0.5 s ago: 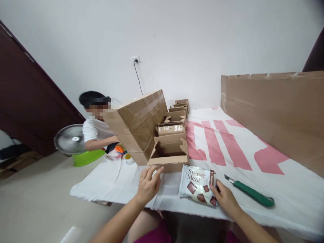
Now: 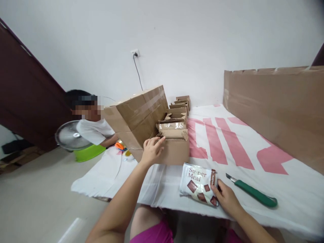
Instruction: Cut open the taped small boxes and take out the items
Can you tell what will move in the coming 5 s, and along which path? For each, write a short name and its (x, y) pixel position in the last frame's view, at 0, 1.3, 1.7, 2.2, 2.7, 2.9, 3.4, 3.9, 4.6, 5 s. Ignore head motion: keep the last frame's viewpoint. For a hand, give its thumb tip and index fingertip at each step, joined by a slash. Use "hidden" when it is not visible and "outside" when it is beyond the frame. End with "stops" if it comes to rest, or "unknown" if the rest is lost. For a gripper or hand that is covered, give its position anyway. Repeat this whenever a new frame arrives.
white Super Meal packets: (199, 184) (197, 186) (194, 186) (186, 185) stops
small open cardboard box: (172, 148) (172, 154) (173, 156) (173, 156) (174, 156) stops
green utility knife: (253, 192) (253, 192) (253, 192) (253, 192) (244, 185) (234, 176) (179, 163) (177, 160) (178, 167) (180, 156)
left hand: (162, 147)/(164, 138) (163, 152)/(164, 146) (162, 151)/(162, 147) (155, 153)/(157, 150) (157, 153)/(160, 150) (157, 153)/(161, 151) (157, 153)/(162, 151) (158, 154)/(163, 152) stops
right hand: (211, 185)/(216, 192) (211, 186)/(214, 191) (210, 186)/(212, 191) (205, 182)/(207, 185) (246, 188)/(243, 180) (233, 180)/(231, 170) (188, 168)/(178, 158) (185, 165)/(177, 156) (181, 164)/(178, 156) (184, 160)/(181, 151)

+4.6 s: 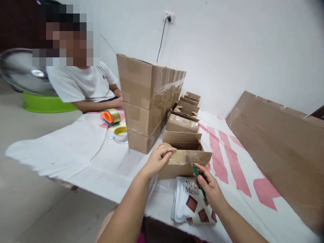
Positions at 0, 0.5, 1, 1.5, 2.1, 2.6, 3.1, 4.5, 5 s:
small open cardboard box: (182, 157) (184, 159) (183, 158) (183, 159) (186, 158) (186, 159) (190, 165) stops
green utility knife: (198, 180) (204, 166) (193, 161) (207, 151) outside (280, 233) (252, 215) (239, 163) (218, 152)
left hand: (171, 153)/(176, 151) (173, 154)/(178, 152) (173, 154)/(178, 151) (173, 154)/(179, 152) (174, 153)/(179, 149) (171, 150)/(163, 135) (172, 156)/(172, 151) (174, 159)/(174, 162) (173, 159)/(173, 160)
right hand: (199, 175)/(196, 164) (203, 172)/(204, 160) (196, 162)/(193, 154) (205, 151)/(209, 148) outside/(284, 242) (275, 234)/(274, 233) (247, 217)/(246, 211) (233, 164)/(231, 156) (213, 156)/(205, 153)

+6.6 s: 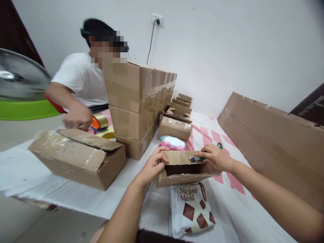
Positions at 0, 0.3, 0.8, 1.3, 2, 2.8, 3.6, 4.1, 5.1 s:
small open cardboard box: (186, 169) (186, 168) (185, 169) (185, 168) (183, 169) (182, 168) stops
green utility knife: (205, 155) (204, 158) (203, 155) (202, 156) (201, 155) (202, 152) (204, 156) (206, 153) (193, 153)
right hand: (204, 158)/(196, 155) (203, 159)/(195, 156) (202, 159)/(195, 156) (201, 158)/(194, 155) (198, 158)/(192, 154) (196, 158)/(192, 154) (199, 160)/(194, 155) (200, 156)/(197, 154) (187, 161)/(192, 160)

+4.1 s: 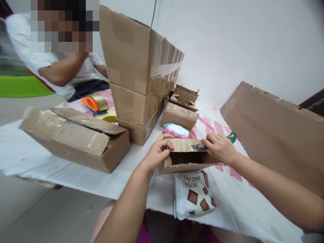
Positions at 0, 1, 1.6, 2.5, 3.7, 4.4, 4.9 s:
small open cardboard box: (187, 157) (184, 158) (182, 160) (184, 159) (195, 162) (196, 158) (202, 155)
green utility knife: (213, 143) (201, 141) (201, 140) (201, 145) (207, 153) (272, 201) (273, 221)
left hand: (167, 151)/(173, 150) (168, 152)/(174, 151) (168, 152)/(174, 151) (169, 151)/(174, 151) (174, 152)/(179, 153) (172, 147)/(174, 146) (171, 138)/(168, 138)
right hand: (206, 145)/(203, 143) (193, 149)/(199, 149) (194, 148)/(197, 142) (194, 153)/(191, 150) (207, 160)/(203, 162) (257, 192)/(257, 188) (257, 211)/(266, 216)

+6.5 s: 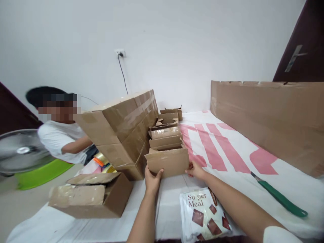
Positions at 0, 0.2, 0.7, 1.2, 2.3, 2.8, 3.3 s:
white Super Meal packets: (205, 215) (205, 215) (205, 215) (206, 204) (169, 170) stops
small open cardboard box: (168, 159) (168, 158) (170, 158) (175, 153) stops
left hand: (161, 168)/(150, 162) (160, 167)/(150, 163) (161, 172)/(152, 170) unknown
right hand: (183, 171)/(188, 166) (183, 169)/(186, 167) (190, 173)/(189, 169) (222, 215)/(219, 202) (217, 206)/(213, 196) (216, 211)/(213, 207) (217, 213)/(214, 209)

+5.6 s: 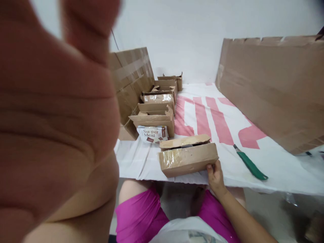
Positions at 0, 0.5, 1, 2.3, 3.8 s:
green utility knife: (250, 164) (250, 164) (250, 164) (173, 142) (254, 166)
small taped cardboard box: (188, 157) (190, 154) (178, 150) (187, 157) (185, 157)
right hand: (209, 164)/(209, 158) (208, 165)/(209, 158) (213, 160)/(221, 139) (183, 142)/(172, 140) (190, 147)/(188, 148)

